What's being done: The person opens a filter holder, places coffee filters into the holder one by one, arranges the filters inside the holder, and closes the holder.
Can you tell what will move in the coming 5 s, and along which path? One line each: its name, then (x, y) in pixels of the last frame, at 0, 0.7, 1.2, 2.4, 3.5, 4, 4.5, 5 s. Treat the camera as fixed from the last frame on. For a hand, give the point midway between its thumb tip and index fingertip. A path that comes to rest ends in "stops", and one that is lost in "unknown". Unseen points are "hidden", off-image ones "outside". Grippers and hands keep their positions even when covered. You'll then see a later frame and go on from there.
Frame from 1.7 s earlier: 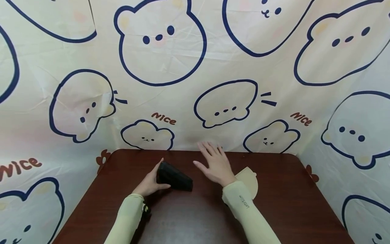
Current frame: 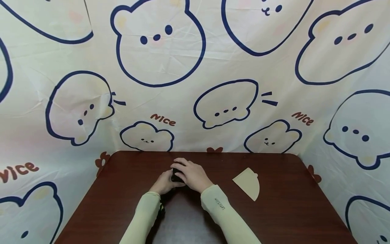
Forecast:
black filter holder with hinged lid: (178, 176) (185, 177) stops
right hand: (169, 170) (185, 163) (206, 162) (218, 163) (247, 174) stops

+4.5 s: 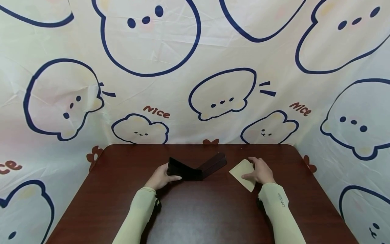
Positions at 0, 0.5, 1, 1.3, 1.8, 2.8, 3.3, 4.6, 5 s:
brown paper coffee filter: (244, 174) (244, 172) (243, 171) (243, 170) (243, 169) (241, 168) (244, 164) (241, 147) (236, 142)
right hand: (241, 168) (244, 169) (244, 169) (243, 172) (241, 172) (242, 169) (244, 163) (241, 149) (235, 142)

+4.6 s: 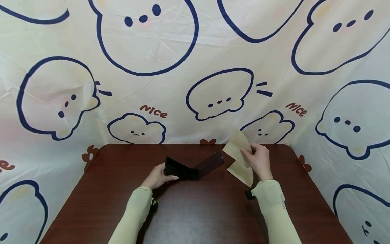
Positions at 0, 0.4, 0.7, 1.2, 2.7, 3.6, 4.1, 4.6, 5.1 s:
brown paper coffee filter: (238, 147) (233, 141) (226, 140) (211, 141) (181, 159) (178, 163) stops
right hand: (238, 149) (232, 142) (228, 144) (214, 145) (182, 159) (180, 165) stops

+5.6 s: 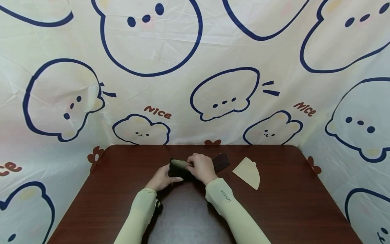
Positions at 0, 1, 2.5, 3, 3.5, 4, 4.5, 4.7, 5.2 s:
right hand: (182, 166) (186, 159) (240, 144) (248, 157) (247, 165) (246, 164) (247, 163) stops

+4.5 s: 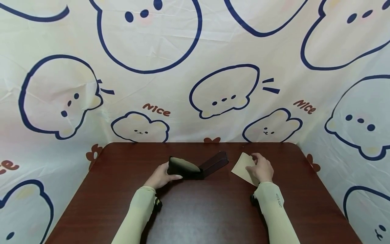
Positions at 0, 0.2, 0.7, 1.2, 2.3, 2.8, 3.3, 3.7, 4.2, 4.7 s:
brown paper coffee filter: (245, 167) (245, 169) (245, 168) (246, 165) (249, 160) (245, 149) (236, 142) (223, 142) (209, 144) (195, 153)
right hand: (246, 161) (247, 161) (248, 160) (250, 158) (252, 152) (247, 143) (239, 137) (226, 137) (212, 140) (197, 149)

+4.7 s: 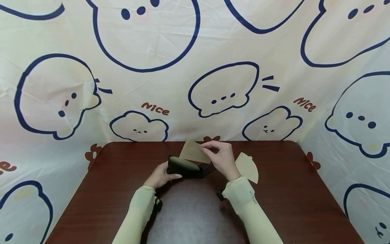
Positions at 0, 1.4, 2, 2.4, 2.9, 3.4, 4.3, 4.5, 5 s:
brown paper coffee filter: (194, 152) (183, 163) (181, 162) (180, 162) (179, 161) (179, 160) (185, 164) stops
right hand: (196, 148) (182, 159) (181, 162) (179, 162) (178, 163) (179, 161) (199, 146) (212, 140) (236, 137)

